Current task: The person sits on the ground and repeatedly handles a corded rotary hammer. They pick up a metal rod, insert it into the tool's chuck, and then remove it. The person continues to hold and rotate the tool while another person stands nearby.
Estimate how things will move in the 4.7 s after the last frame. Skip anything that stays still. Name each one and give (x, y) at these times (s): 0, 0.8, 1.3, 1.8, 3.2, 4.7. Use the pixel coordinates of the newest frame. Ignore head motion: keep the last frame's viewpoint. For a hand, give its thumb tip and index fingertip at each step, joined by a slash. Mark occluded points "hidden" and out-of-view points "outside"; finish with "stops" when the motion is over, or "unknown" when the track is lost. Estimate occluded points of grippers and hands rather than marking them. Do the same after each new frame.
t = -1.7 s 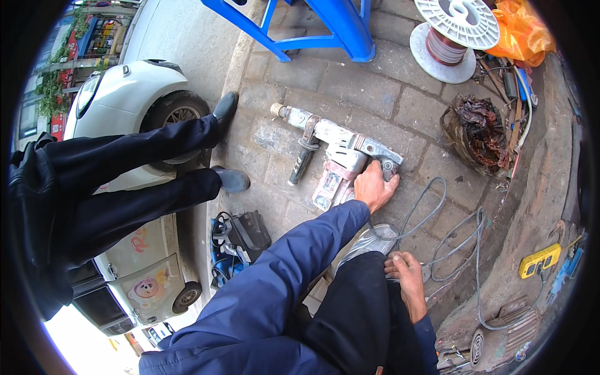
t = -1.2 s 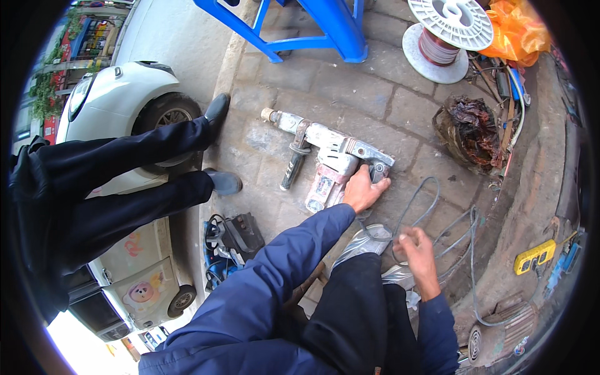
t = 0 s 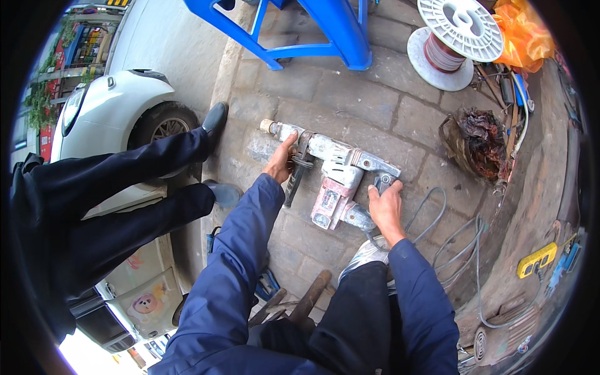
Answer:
corded rotary hammer: (337, 164) (339, 164) (344, 167) (399, 183) (433, 240) (384, 186)
left hand: (294, 131)/(302, 152) (300, 137)/(309, 147) (313, 152)/(307, 155) (403, 215)/(383, 177) (419, 256)/(409, 221) (376, 236)/(364, 211)
right hand: (371, 187)/(391, 186) (373, 188)/(393, 189) (379, 183)/(397, 191) (452, 207)/(463, 189) (428, 268)/(483, 235) (403, 224)/(407, 219)

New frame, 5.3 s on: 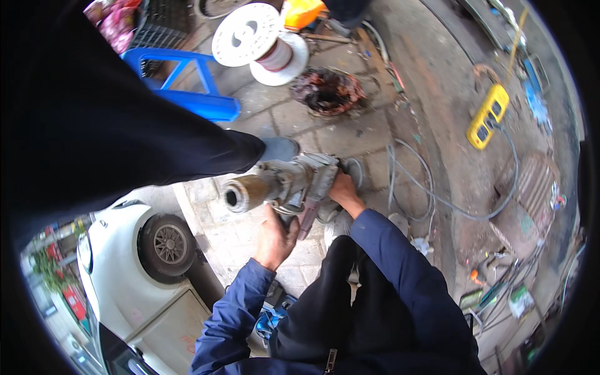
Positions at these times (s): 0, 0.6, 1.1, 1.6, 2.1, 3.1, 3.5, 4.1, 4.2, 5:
corded rotary hammer: (292, 186) (321, 187) (329, 190) (326, 187) (332, 191) (325, 188) (319, 188) stops
left hand: (292, 219)/(279, 204) (311, 225)/(290, 200) (318, 227)/(294, 204) (316, 223)/(291, 196) (320, 228)/(296, 200) (317, 224)/(293, 194) (317, 226)/(296, 196) (321, 229)/(293, 196) (318, 227)/(300, 198) (316, 226)/(293, 195)
right hand: (323, 178)/(332, 169) (330, 177)/(332, 165) (335, 180)/(336, 170) (336, 178)/(336, 170) (338, 180)/(336, 172) (335, 175)/(332, 166) unknown

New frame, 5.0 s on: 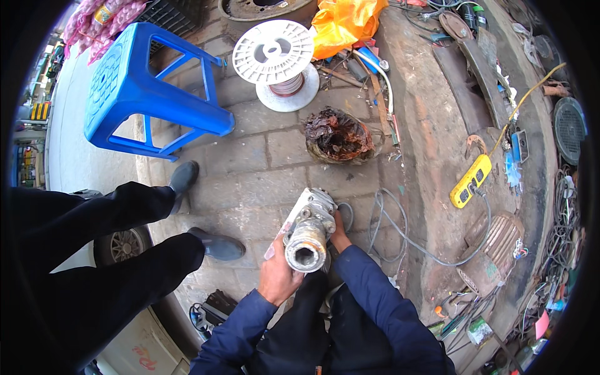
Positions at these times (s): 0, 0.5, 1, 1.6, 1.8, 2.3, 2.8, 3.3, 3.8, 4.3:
corded rotary hammer: (308, 225) (309, 226) (310, 224) (315, 228) (316, 229) (310, 227) (300, 221) (286, 201) (293, 201) (293, 198)
left hand: (302, 262)/(285, 230) (302, 262)/(288, 231) (302, 260)/(285, 229) (308, 263)/(290, 230) (309, 264)/(291, 233) (304, 262)/(288, 232) (298, 264)/(290, 239) (280, 236)/(271, 217) (287, 229)/(274, 207) (284, 226)/(270, 208)

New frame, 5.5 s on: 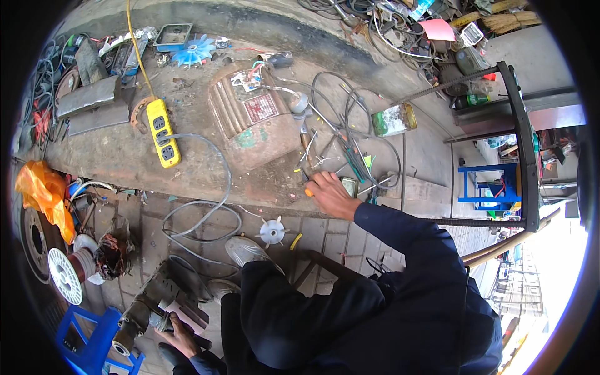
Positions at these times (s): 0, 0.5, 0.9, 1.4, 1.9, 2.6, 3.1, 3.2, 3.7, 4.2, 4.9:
corded rotary hammer: (155, 305) (155, 305) (157, 303) (152, 304) (156, 301) (162, 298) stops
T-shaped metal rod wrench: (333, 133) (333, 133) (332, 130) (354, 103) (353, 115) (157, 184) (143, 292) (146, 298) (147, 299) (153, 297) (94, 221)
left hand: (169, 313)/(159, 314) (171, 313)/(160, 314) (170, 313)/(161, 314) (171, 313)/(159, 314) (175, 310)/(161, 313) (182, 301)/(166, 307) (183, 298)/(168, 305) (184, 298)/(168, 304) (183, 298)/(168, 305) (184, 298)/(168, 305) (186, 302)/(167, 309)
right hand: (318, 196)/(310, 189) (317, 187)/(315, 176) (325, 150)/(338, 144) (346, 119)/(345, 123) (370, 122)/(368, 128) (255, 222)/(279, 236) (197, 294)/(228, 283) (194, 294)/(220, 282) (191, 288)/(210, 282) (196, 283)/(207, 275) (157, 284)/(184, 260)

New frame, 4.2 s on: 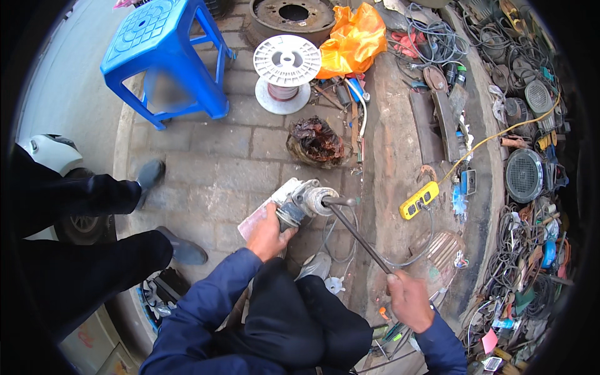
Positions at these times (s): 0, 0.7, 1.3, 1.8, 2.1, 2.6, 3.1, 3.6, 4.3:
corded rotary hammer: (293, 202) (292, 204) (288, 209) (285, 215) (295, 210) (299, 206) (304, 205) stops
T-shaped metal rod wrench: (353, 232) (459, 229) (429, 227) (416, 225) (444, 249) (444, 247) (423, 230) (368, 205) (366, 213)
left hand: (295, 230)/(277, 206) (292, 232)/(275, 206) (287, 237)/(274, 209) (287, 243)/(268, 215) (291, 235)/(276, 210) (296, 233)/(281, 211) stops
right hand: (388, 279)/(390, 284) (427, 273)/(415, 275) (486, 230)/(465, 214) (484, 225)/(471, 226) (551, 247)/(545, 251) unknown

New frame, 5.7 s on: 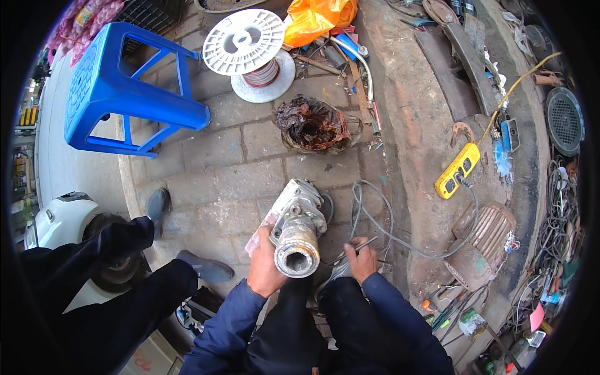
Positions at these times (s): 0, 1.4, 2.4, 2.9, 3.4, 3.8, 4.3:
corded rotary hammer: (294, 221) (260, 212) (284, 209) (279, 215) stops
T-shaped metal rod wrench: (352, 253) (350, 228) stops
left hand: (299, 254)/(276, 228) (272, 242)/(269, 231) (288, 245)/(264, 223) (286, 249)/(262, 224) (287, 252)/(275, 230) (287, 250)/(264, 226) (286, 250)/(261, 224)
right hand: (346, 243)/(354, 242) (296, 202)/(305, 194) (293, 199)/(296, 189) unknown

